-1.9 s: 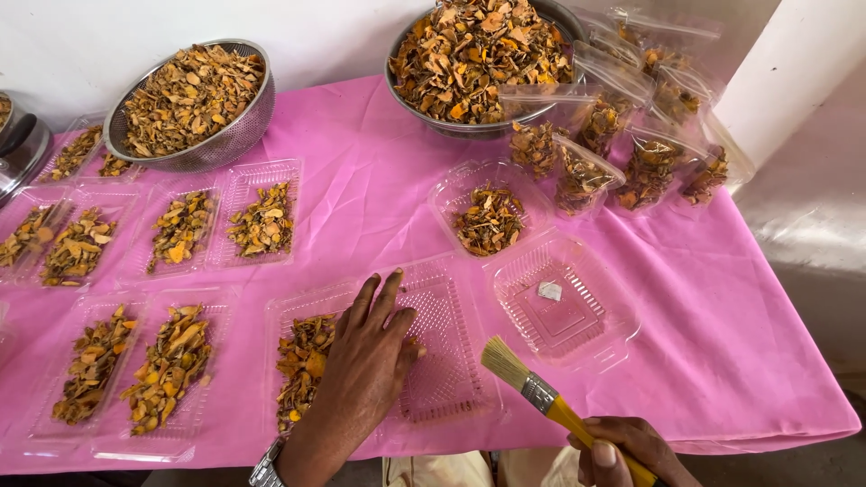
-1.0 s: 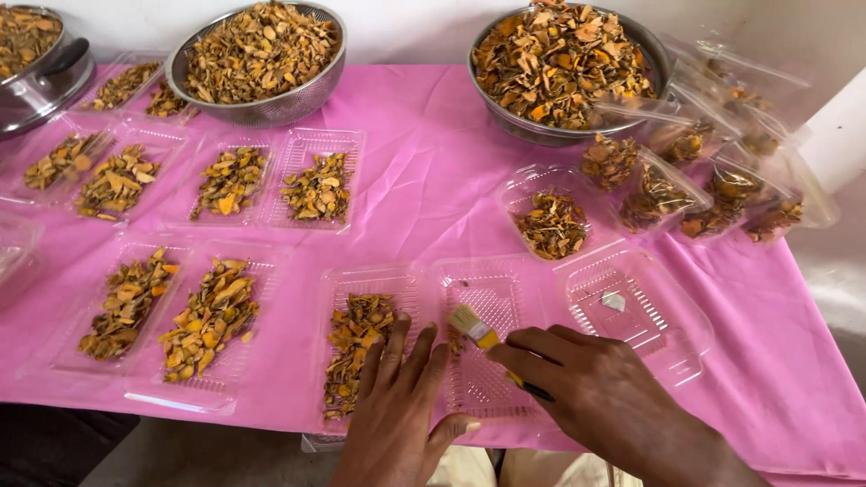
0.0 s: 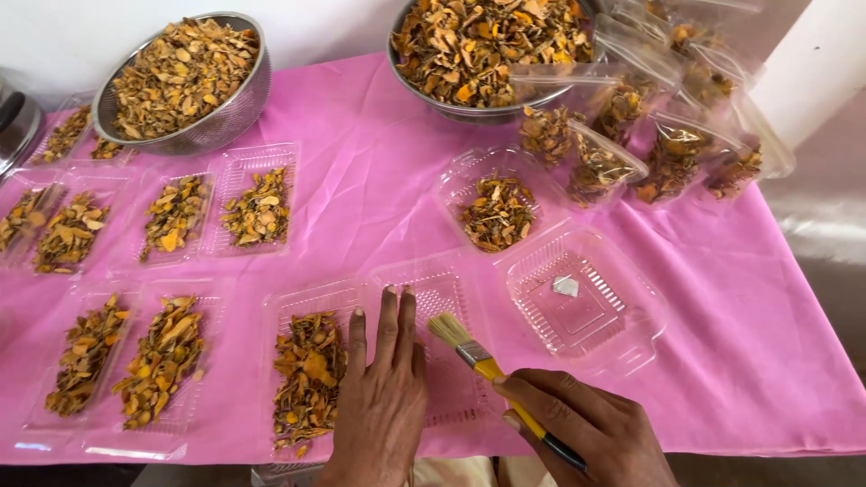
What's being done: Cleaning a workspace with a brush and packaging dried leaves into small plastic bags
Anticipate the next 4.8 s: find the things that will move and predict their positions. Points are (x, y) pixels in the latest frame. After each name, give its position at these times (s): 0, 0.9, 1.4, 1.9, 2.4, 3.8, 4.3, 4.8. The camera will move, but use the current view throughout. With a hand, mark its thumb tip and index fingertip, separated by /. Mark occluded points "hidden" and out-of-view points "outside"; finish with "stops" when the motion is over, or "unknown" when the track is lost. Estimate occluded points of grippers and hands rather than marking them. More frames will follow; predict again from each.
yellow-handled paintbrush: (498, 380) (535, 388) (500, 393) (533, 399) (544, 408) (553, 401) (574, 416) (533, 406)
left hand: (411, 373)/(406, 344) (383, 367)/(402, 332) (419, 334)/(418, 333) (465, 243)/(454, 248) (479, 207)/(473, 199) (401, 338)/(407, 328) (464, 206)/(475, 189) (398, 343)/(393, 329)
right hand: (511, 417)/(500, 383) (546, 424)/(545, 388) (518, 427)/(514, 395) (553, 423)/(548, 403) (567, 433)/(560, 410) (572, 429)/(569, 400) (598, 444)/(591, 421) (559, 439)/(550, 409)

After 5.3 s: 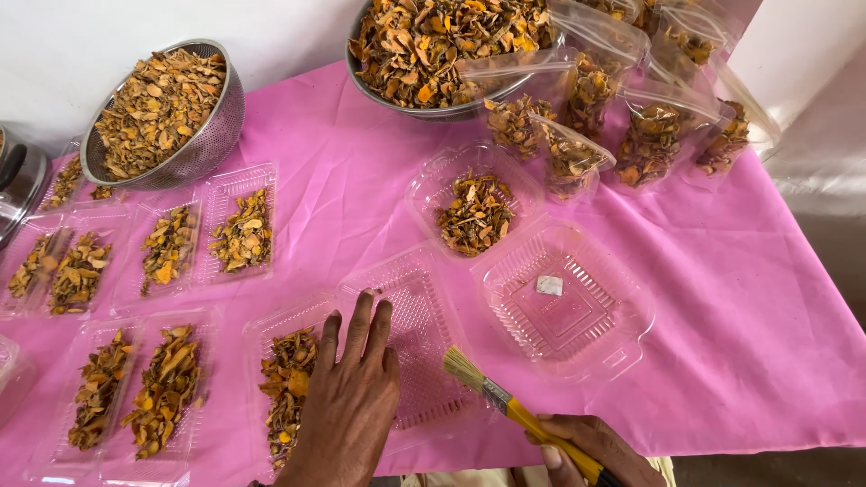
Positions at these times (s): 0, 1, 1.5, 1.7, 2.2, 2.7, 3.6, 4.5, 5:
yellow-handled paintbrush: (524, 417) (518, 413) (523, 415) (524, 414) (525, 416) (525, 416) (534, 418) (414, 371) (429, 363)
left hand: (375, 381)/(385, 349) (377, 381)/(388, 343) (378, 293)/(390, 271) (428, 210)/(437, 189) (437, 220)/(445, 193) (375, 407)/(378, 386) (399, 284)/(422, 258) unknown
right hand: (550, 452)/(540, 419) (547, 446)/(537, 420) (553, 449)/(542, 422) (549, 444)/(539, 419) (552, 445)/(544, 420) (548, 446)/(546, 422) (552, 441)/(545, 418) (439, 404)/(414, 382) (452, 393)/(432, 371)

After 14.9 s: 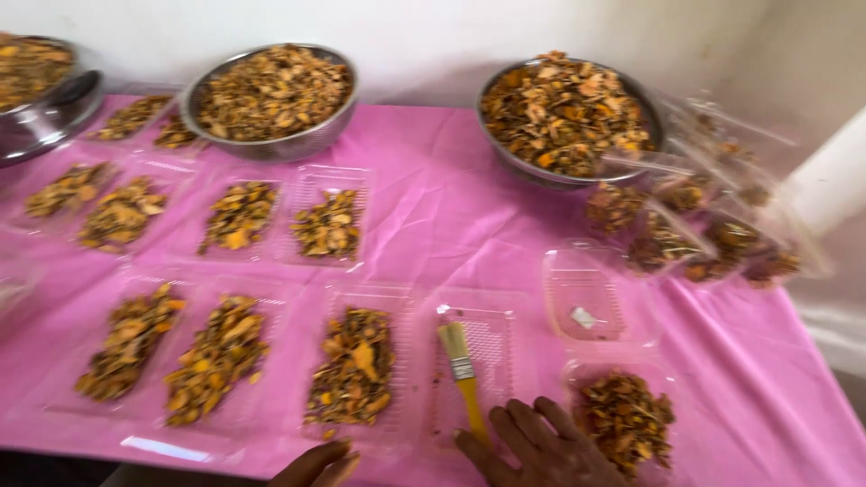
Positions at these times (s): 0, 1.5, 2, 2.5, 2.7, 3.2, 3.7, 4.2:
small empty clear zip bag: hidden hidden hidden (119, 220) (322, 298) (490, 382) (555, 368) (553, 371)
right hand: (493, 444)/(459, 431) (661, 467)/(652, 408) (648, 427)/(632, 397) (647, 431)/(633, 396) (634, 435)/(623, 408) (604, 415)/(593, 342) (641, 366)/(620, 348) (645, 377)/(658, 326)

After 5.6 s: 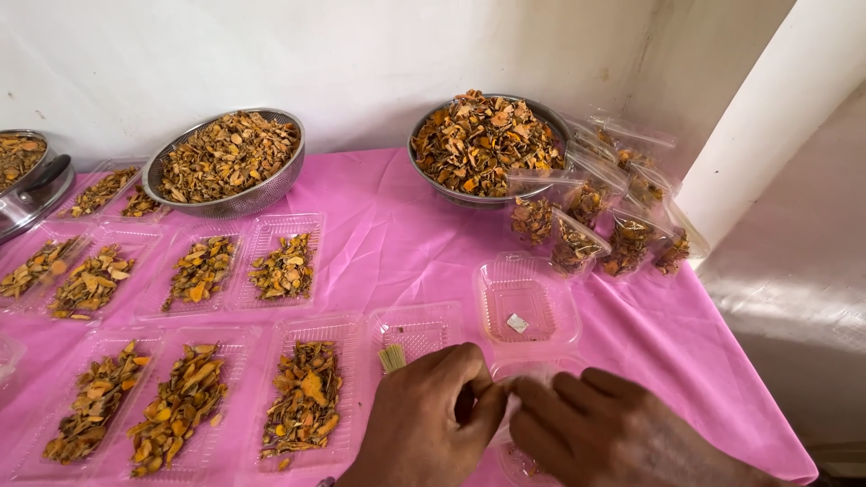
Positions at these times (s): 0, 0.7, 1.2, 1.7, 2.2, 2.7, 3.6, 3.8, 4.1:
small empty clear zip bag: (511, 386) (506, 407) (509, 320) (477, 292) (451, 290) (440, 302) (460, 293) (459, 294) (469, 306)
left hand: (502, 388)/(474, 403) (524, 469)/(538, 329) (509, 365)/(515, 288) (514, 335)/(510, 271) (480, 332)/(487, 264) (481, 362)/(474, 264) (494, 329)/(475, 262) (497, 334)/(478, 269) (504, 342)/(491, 277)
right hand: (525, 421)/(526, 412) (521, 442)/(504, 447) (525, 346)/(536, 356) (487, 309)/(498, 314) (484, 319)/(478, 298) (436, 354)/(492, 352) (575, 426)/(549, 371) (563, 441)/(532, 380) (556, 429)/(523, 387)

